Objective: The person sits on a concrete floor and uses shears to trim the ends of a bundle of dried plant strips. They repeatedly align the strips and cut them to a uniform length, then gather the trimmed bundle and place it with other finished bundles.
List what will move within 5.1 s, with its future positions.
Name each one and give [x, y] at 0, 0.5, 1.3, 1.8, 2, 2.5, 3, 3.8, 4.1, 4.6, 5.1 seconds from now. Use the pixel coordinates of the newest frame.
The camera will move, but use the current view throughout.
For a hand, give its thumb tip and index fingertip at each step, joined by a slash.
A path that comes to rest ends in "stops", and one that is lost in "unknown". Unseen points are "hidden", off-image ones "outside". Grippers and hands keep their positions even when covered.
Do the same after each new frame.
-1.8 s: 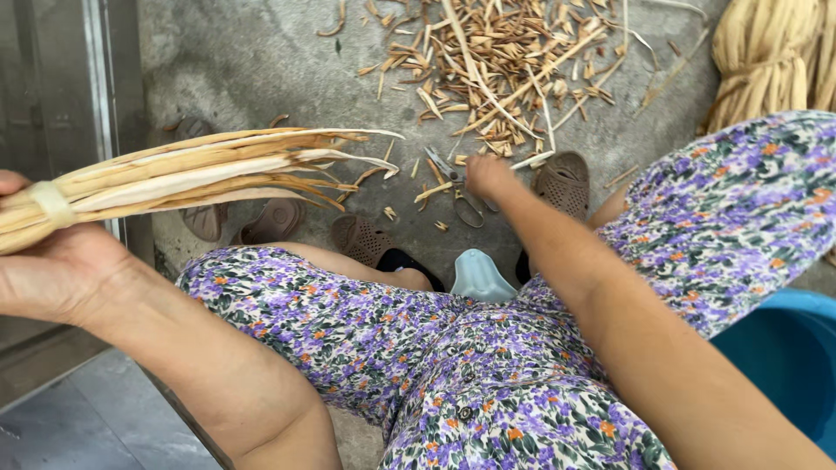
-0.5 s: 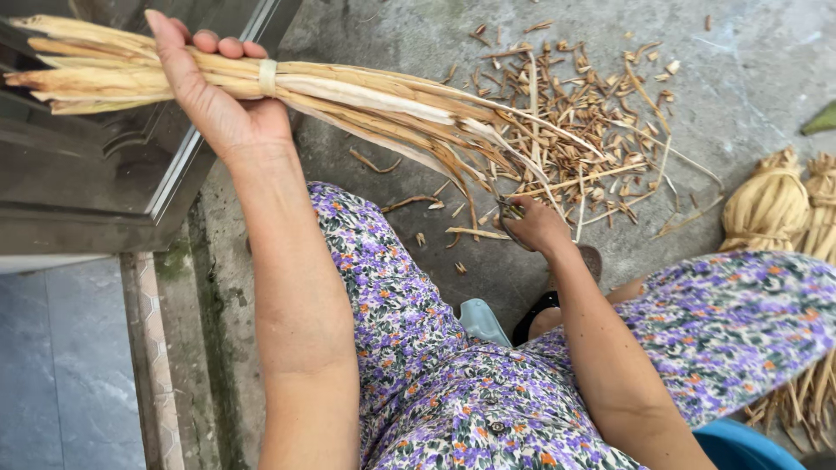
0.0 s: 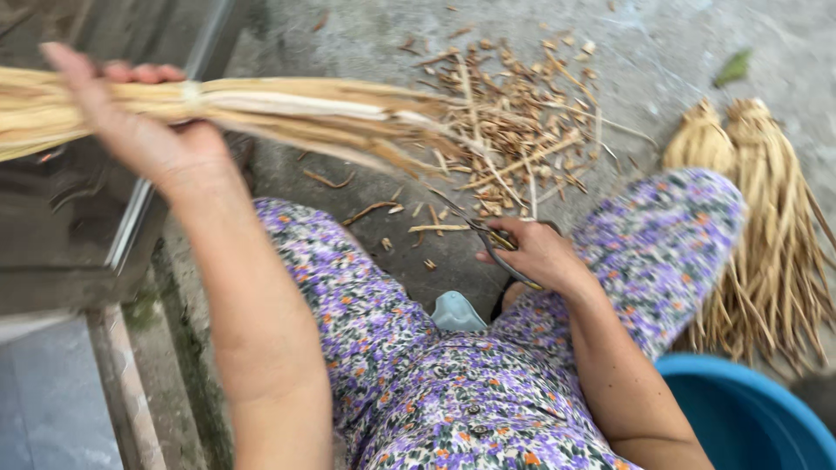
slim tied bundle of dried strips: [209, 104] [418, 146] [524, 15] [518, 36] [501, 41] [464, 47] [488, 28] outside outside outside [548, 21]
metal shears: [483, 232] [561, 208] [551, 59] [538, 85] [520, 88] [490, 86] [514, 74] hidden hidden hidden hidden
large straw bundle with bulbous head: [703, 163] [703, 163] [703, 163] [703, 163] [766, 178] [808, 141] [776, 142] hidden outside outside outside
large tapered straw bundle: [773, 215] [773, 215] [773, 215] [773, 215] [773, 215] [773, 215] outside hidden outside outside outside
left hand: [54, 59]/[96, 73] [453, 136]/[439, 109] [559, 35]/[563, 15] [547, 72]/[551, 60] [531, 79]/[533, 69] [500, 78]/[497, 59] [524, 65]/[524, 51] outside outside outside outside
right hand: [481, 258]/[490, 229] [529, 220]/[569, 157] [718, 146]/[742, 123] [642, 221]/[714, 223] [650, 226]/[706, 227] [698, 213]/[752, 210] [675, 212]/[714, 212] [782, 97]/outside [581, 147]/[620, 93] [515, 121]/[589, 6] [510, 116]/[538, 72]

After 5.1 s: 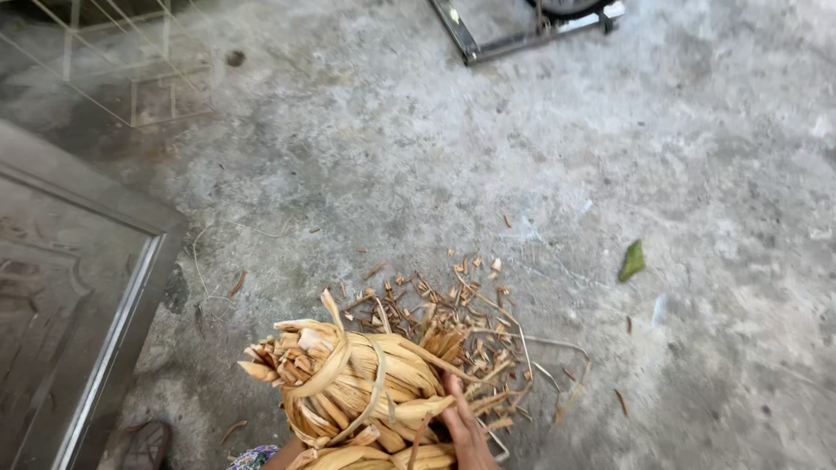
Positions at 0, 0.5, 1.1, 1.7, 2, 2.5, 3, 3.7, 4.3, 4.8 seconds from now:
slim tied bundle of dried strips: [441, 345] [446, 342] [482, 363] outside [818, 168] outside outside outside outside outside
large straw bundle with bulbous head: [379, 458] [371, 438] outside hidden hidden outside outside outside outside outside
large tapered straw bundle: [366, 389] [382, 371] [481, 405] outside outside outside outside outside outside outside
left hand: [318, 343]/[317, 329] [356, 339]/[357, 327] [527, 386]/[531, 372] outside outside outside outside outside outside outside
right hand: [425, 444]/[443, 393] [439, 413]/[451, 365] outside/[585, 467] unknown

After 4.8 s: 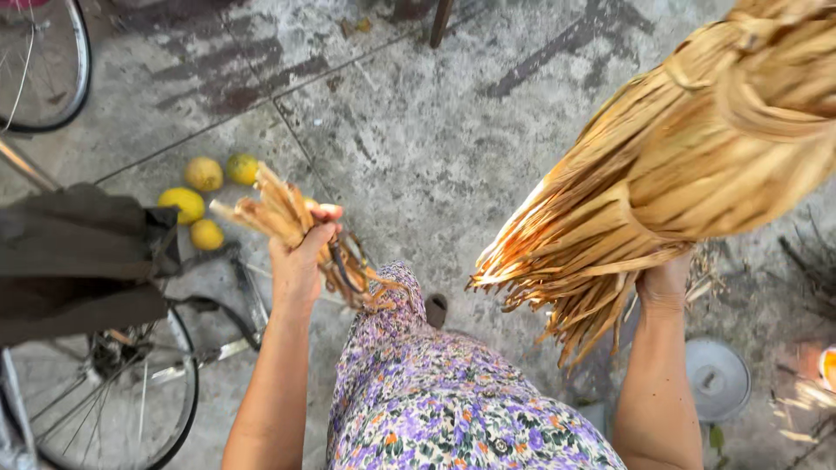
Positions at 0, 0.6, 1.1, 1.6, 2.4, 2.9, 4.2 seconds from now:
slim tied bundle of dried strips: [303, 232] [332, 36] [366, 38] [417, 59] [460, 146] [500, 201] [449, 148]
metal shears: [340, 258] [368, 66] [398, 47] [444, 58] [470, 127] [502, 182] [465, 129]
large straw bundle with bulbous head: [673, 196] outside outside outside outside stops
large tapered straw bundle: [620, 144] outside outside outside outside stops
single long dried strip: hidden [430, 171] [430, 171] [430, 171] [430, 171] [430, 171] outside
left hand: [328, 226]/[320, 212] [357, 37]/[347, 21] [383, 36]/[377, 30] [429, 56]/[424, 53] [467, 136]/[457, 139] [504, 188]/[496, 196] [456, 136]/[444, 136]
right hand: [652, 219]/[663, 192] [589, 4]/outside outside outside [436, 78]/[425, 74] [427, 181]/[429, 178] outside

